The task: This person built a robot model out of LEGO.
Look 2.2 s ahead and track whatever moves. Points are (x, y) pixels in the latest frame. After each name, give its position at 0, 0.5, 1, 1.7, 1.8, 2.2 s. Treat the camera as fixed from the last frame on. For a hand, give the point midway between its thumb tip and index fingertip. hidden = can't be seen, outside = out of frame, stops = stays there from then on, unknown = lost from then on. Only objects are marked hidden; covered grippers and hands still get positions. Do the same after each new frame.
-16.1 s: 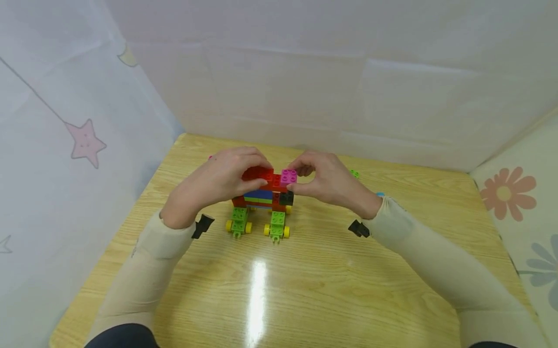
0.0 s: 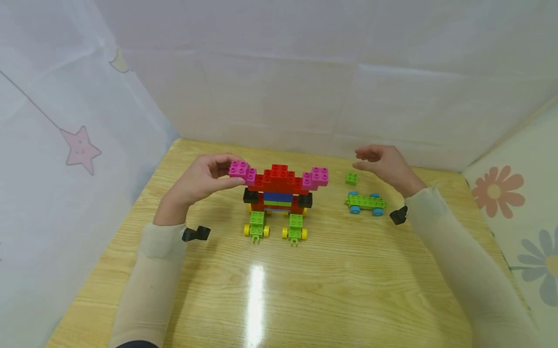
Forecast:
small lime green square brick: (351, 179) (351, 179) (352, 178) (352, 174) (351, 169) (333, 154)
right hand: (347, 159) (349, 173) (345, 179) (345, 174) (344, 170) (327, 156)

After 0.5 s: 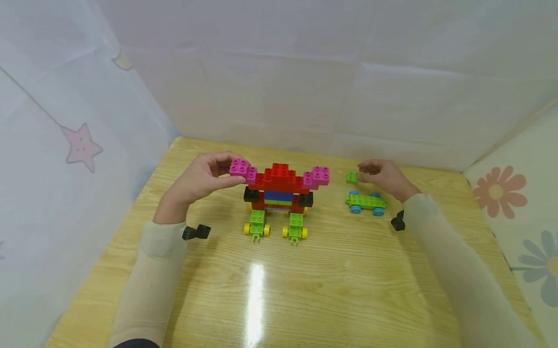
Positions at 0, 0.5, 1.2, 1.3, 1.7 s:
small lime green square brick: (352, 177) (353, 177) (353, 173) (352, 168) (335, 154)
right hand: (350, 172) (346, 178) (346, 174) (345, 169) (328, 155)

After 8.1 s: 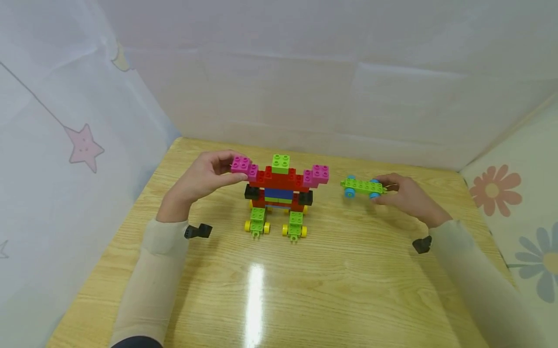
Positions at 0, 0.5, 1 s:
green car base with blue wheels: (364, 188) (352, 161) (315, 140)
right hand: (365, 189) (354, 164) (320, 146)

